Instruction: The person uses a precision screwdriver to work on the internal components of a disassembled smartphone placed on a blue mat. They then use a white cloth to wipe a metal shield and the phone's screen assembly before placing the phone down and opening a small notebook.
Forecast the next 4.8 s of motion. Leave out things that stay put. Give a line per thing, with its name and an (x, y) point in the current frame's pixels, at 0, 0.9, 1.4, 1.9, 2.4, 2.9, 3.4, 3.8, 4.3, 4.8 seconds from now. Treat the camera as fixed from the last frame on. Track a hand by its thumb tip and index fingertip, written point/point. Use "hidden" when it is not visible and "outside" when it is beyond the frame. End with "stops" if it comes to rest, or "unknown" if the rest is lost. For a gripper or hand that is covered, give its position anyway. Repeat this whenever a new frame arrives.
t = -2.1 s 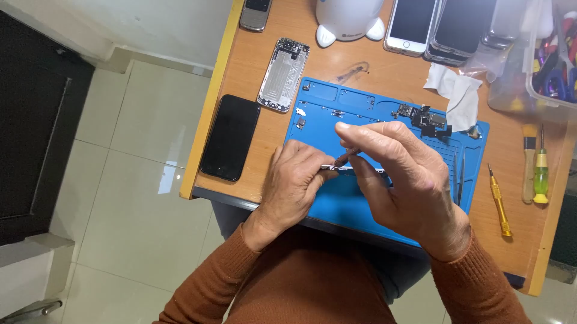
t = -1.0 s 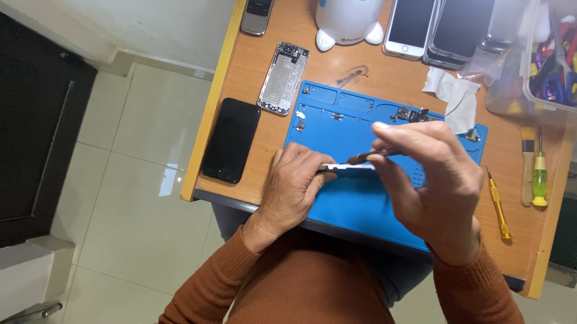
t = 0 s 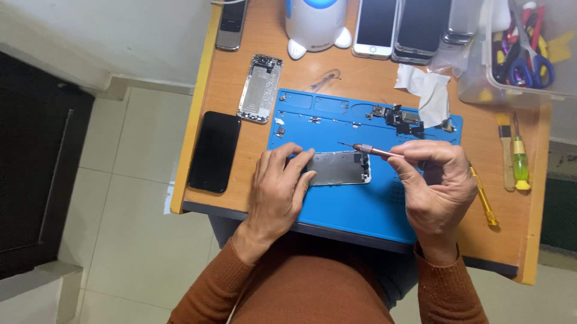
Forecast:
brown metallic precision screwdriver: (382, 152) (305, 158) (305, 157) (311, 158) (348, 175) (378, 183) (407, 200) (413, 193) stops
thin metal shield plate: (336, 168) hidden hidden hidden (330, 169) (330, 169) (331, 170) (333, 170) (334, 170) (340, 180)
left hand: (312, 170)/(311, 150) (266, 163)/(269, 158) (265, 163)/(271, 153) (266, 165)/(271, 150) (263, 164)/(269, 150) (269, 167)/(273, 163) (309, 187)/(305, 171) (321, 187)/(309, 153) (322, 185)/(312, 156) (312, 183)/(320, 169)
right hand: (391, 153)/(408, 154) (308, 161)/(319, 163) (307, 160)/(318, 162) (314, 161)/(324, 161) (356, 184)/(373, 182) (388, 186)/(404, 188) (412, 202)/(428, 184) (409, 189)/(437, 167) stops

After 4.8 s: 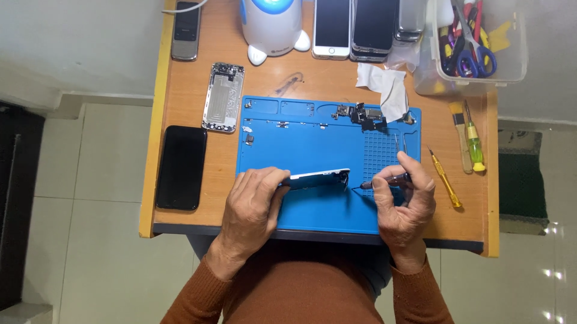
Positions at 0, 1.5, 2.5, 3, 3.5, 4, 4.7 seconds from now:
brown metallic precision screwdriver: (383, 182) (382, 182) (383, 182) (381, 183) (398, 175) (380, 168) (369, 168)
right hand: (379, 178)/(401, 154) (378, 178)/(400, 157) (379, 178)/(400, 159) (375, 179)/(398, 159) (387, 174)/(427, 145) (369, 169)/(402, 142) (356, 171)/(375, 143)

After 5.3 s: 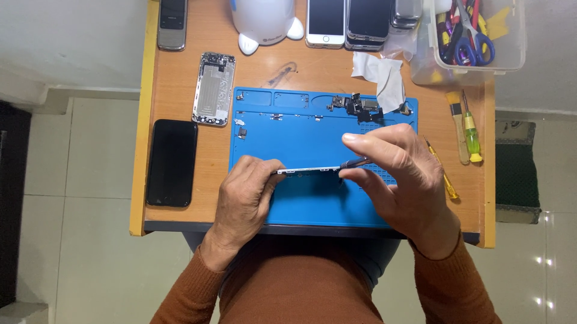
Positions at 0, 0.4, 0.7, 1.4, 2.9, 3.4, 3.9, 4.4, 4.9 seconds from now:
right hand: (340, 174)/(353, 141) (349, 165)/(350, 139) (352, 162)/(348, 129) (357, 160)/(350, 130) (358, 159)/(353, 128) (353, 158)/(356, 125) (357, 157)/(355, 134) (363, 155)/(365, 129) (360, 160)/(365, 135)

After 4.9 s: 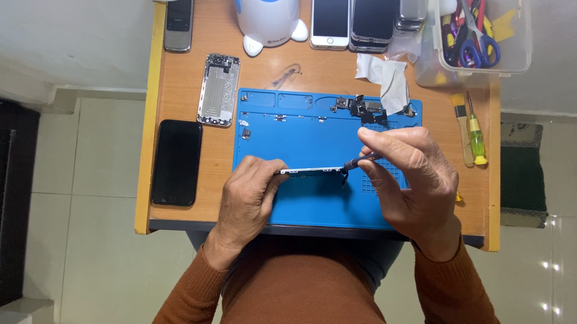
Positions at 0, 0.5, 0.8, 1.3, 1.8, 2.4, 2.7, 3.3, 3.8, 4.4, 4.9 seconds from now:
brown metallic precision screwdriver: (362, 159) (368, 158) (390, 154) (394, 155) (320, 158) (273, 156) (273, 156) (271, 155) (287, 159) (444, 190) (446, 187)
left hand: (287, 174)/(287, 171) (287, 174)/(287, 171) (284, 170)/(287, 156) (287, 159)/(287, 140) (250, 182)/(250, 178) (240, 170)/(239, 161) (241, 169)/(239, 157) (237, 170)/(238, 156) (237, 168)/(239, 150) (241, 170)/(242, 156) (241, 177)/(243, 171)
right hand: (362, 162)/(368, 136) (367, 160)/(377, 135) (388, 149)/(411, 128) (392, 154)/(420, 134) (326, 162)/(344, 158) (280, 157)/(291, 156) (279, 157)/(291, 156) (276, 158)/(286, 157) (293, 160)/(306, 160) (449, 190)/(468, 203) (442, 185)/(451, 191)

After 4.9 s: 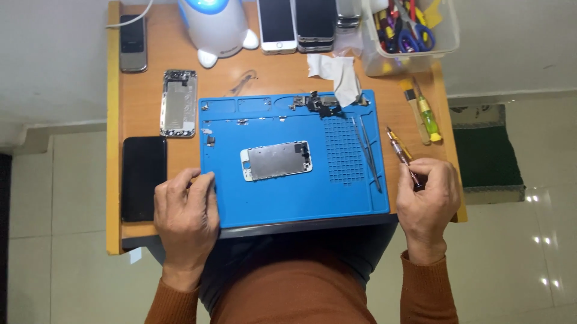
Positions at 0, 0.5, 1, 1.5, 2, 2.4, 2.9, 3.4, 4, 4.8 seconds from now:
brown metallic precision screwdriver: (405, 162) (413, 148) stops
metal tweezers: (369, 155) (367, 150) (374, 155) (394, 149) (394, 157) (397, 157) (390, 160) (345, 183) (307, 184) (304, 179)
left hand: (208, 180)/(209, 174) (217, 177)/(217, 175) (223, 180)/(220, 175) (221, 181)/(218, 177) (222, 182)/(220, 177) (223, 182)/(222, 177) (222, 181)/(221, 178) (254, 181)/(242, 154) (258, 176)/(245, 144) (258, 175)/(245, 143)
right hand: (404, 162)/(411, 166) (366, 166)/(373, 157) (380, 163)/(383, 163) (405, 167)/(408, 148) (394, 165)/(399, 159) (398, 165)/(402, 155) (390, 164)/(392, 158) (338, 188)/(335, 180) (310, 182)/(305, 185) (306, 176)/(301, 179)

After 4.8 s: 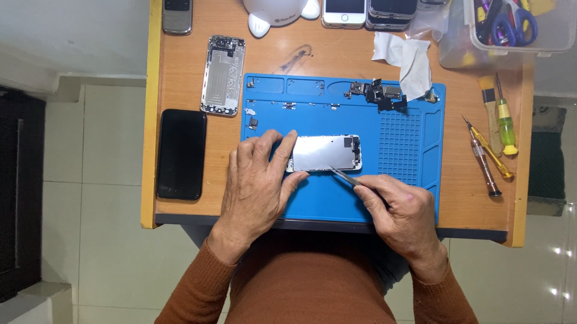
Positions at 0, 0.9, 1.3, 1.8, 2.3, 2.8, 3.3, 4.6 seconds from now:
metal tweezers: (357, 184) (351, 178) (349, 180) (382, 191) (403, 162) (397, 163) stops
thin metal shield plate: (323, 152) (324, 152) (324, 153) (309, 149) (304, 123) (352, 42) (337, 61) (345, 68)
left hand: (305, 172)/(295, 135) (304, 171)/(297, 137) (316, 174)/(312, 131) (303, 167)/(290, 128) (315, 146)/(329, 115) (324, 26)/(372, 70) (310, 29)/(359, 70) (324, 41)/(361, 65)
right hand: (358, 181)/(351, 182) (352, 180)/(347, 176) (351, 185)/(344, 178) (379, 199)/(380, 181) (397, 174)/(409, 155) outside/(387, 19) (377, 34)/(365, 48) (388, 28)/(381, 14)

